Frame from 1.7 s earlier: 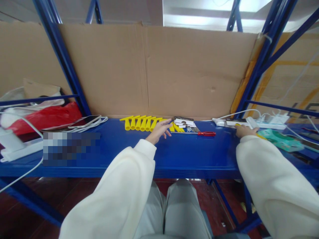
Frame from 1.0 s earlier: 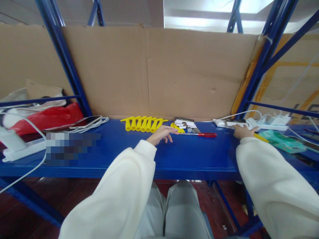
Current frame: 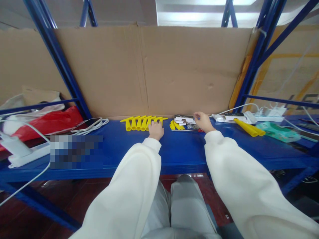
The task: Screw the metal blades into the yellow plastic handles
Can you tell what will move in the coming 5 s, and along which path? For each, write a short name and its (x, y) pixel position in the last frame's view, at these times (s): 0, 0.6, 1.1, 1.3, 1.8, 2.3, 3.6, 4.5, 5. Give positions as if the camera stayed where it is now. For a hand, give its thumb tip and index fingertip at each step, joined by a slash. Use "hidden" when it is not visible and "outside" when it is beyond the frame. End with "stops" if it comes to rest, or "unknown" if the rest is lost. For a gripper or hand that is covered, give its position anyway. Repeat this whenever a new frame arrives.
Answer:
yellow plastic scraper handle: (160, 121) (160, 116) (179, 117) (179, 119) (169, 124) (165, 127) (166, 127) (167, 128) (165, 131)
metal scraper blade: hidden hidden hidden hidden hidden hidden hidden (189, 114) (178, 123)
left hand: (163, 128)/(162, 123) (160, 115)/(159, 115) (174, 122)/(176, 116) (174, 125)/(175, 117) (170, 127)/(174, 120) (167, 128)/(171, 122) (169, 130)/(173, 124) (169, 130)/(174, 125) (171, 131)/(175, 125)
right hand: (195, 118)/(191, 114) (191, 119)/(188, 117) (197, 106)/(195, 108) (193, 109)/(193, 109) (181, 120)/(178, 117) unknown

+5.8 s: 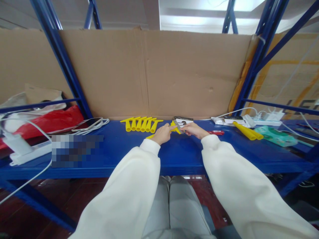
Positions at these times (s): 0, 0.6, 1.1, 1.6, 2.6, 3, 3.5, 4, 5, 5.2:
metal scraper blade: (178, 126) (178, 126) (174, 125) (171, 128) (170, 128) (170, 128) (171, 128) (174, 129) hidden hidden
yellow plastic clamp plate: hidden hidden hidden (176, 125) (178, 124) (188, 126) (185, 124) (182, 123) (175, 127) (175, 127)
right hand: (179, 129)/(182, 131) (177, 131)/(182, 131) (185, 128)/(183, 130) (178, 130)/(180, 130) (182, 125)/(181, 126) (183, 118)/(184, 121) (179, 121)/(182, 122) (180, 121)/(181, 122) (176, 125)/(177, 126) (176, 125)/(177, 126)

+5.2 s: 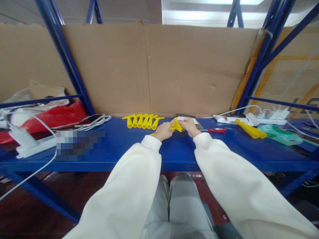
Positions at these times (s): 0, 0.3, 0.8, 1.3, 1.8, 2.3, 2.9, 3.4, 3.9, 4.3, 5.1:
yellow plastic clamp plate: (176, 124) (177, 126) (176, 127) (175, 130) (175, 129) (176, 129) (177, 129) (177, 130) (179, 130) stops
left hand: (174, 130)/(175, 119) (173, 129)/(177, 123) (172, 130)/(175, 125) (170, 132)/(173, 126) (171, 132)/(174, 127) (171, 132)/(174, 127) (172, 132)/(175, 127) (172, 132)/(175, 127) (174, 134)/(178, 129) (175, 133)/(180, 129) (175, 134)/(180, 130)
right hand: (177, 122)/(179, 124) (178, 122)/(181, 121) (189, 120)/(187, 118) (193, 125)/(188, 124) (192, 126)/(190, 127) (191, 128)/(190, 128) (191, 128)/(190, 128) (188, 129)/(189, 127) (181, 122)/(182, 124) (179, 126)/(180, 127) (180, 126)/(179, 127)

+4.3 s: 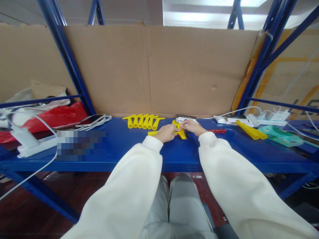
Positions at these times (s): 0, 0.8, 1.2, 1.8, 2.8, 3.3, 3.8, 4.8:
yellow plastic scraper handle: (167, 133) (168, 133) (168, 133) (164, 130) (166, 131) (165, 130) (162, 129) (162, 130)
yellow plastic clamp plate: (181, 132) (181, 132) (181, 132) (178, 126) (178, 128) (176, 124) (173, 120) (173, 124)
left hand: (176, 134)/(180, 130) (176, 134)/(181, 131) (176, 134)/(181, 130) (173, 130)/(176, 126) (172, 130)/(176, 124) (171, 128)/(174, 123) (168, 124)/(170, 118) (171, 126)/(173, 122)
right hand: (180, 127)/(181, 127) (181, 127)/(180, 127) (180, 126)/(181, 125) (178, 126)/(178, 125) (176, 129)/(178, 128) (184, 123)/(184, 123) (196, 127)/(193, 126) (195, 128)/(191, 127)

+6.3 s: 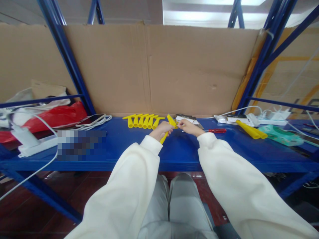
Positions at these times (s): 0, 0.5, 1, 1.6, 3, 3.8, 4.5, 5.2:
yellow plastic scraper handle: (166, 132) (167, 133) (167, 133) (167, 133) (159, 130) stops
yellow plastic clamp plate: (172, 121) (173, 121) (173, 121) (172, 121) (162, 122) stops
red-handled screwdriver: (210, 131) (210, 131) (210, 131) (210, 131) hidden (197, 129) stops
small metal screw: (177, 125) (177, 126) (177, 125) (177, 124) hidden hidden (165, 126) (165, 126)
left hand: (173, 128)/(174, 127) (174, 129)/(174, 128) (175, 129)/(175, 127) (174, 128)/(174, 127) (165, 129)/(165, 127) stops

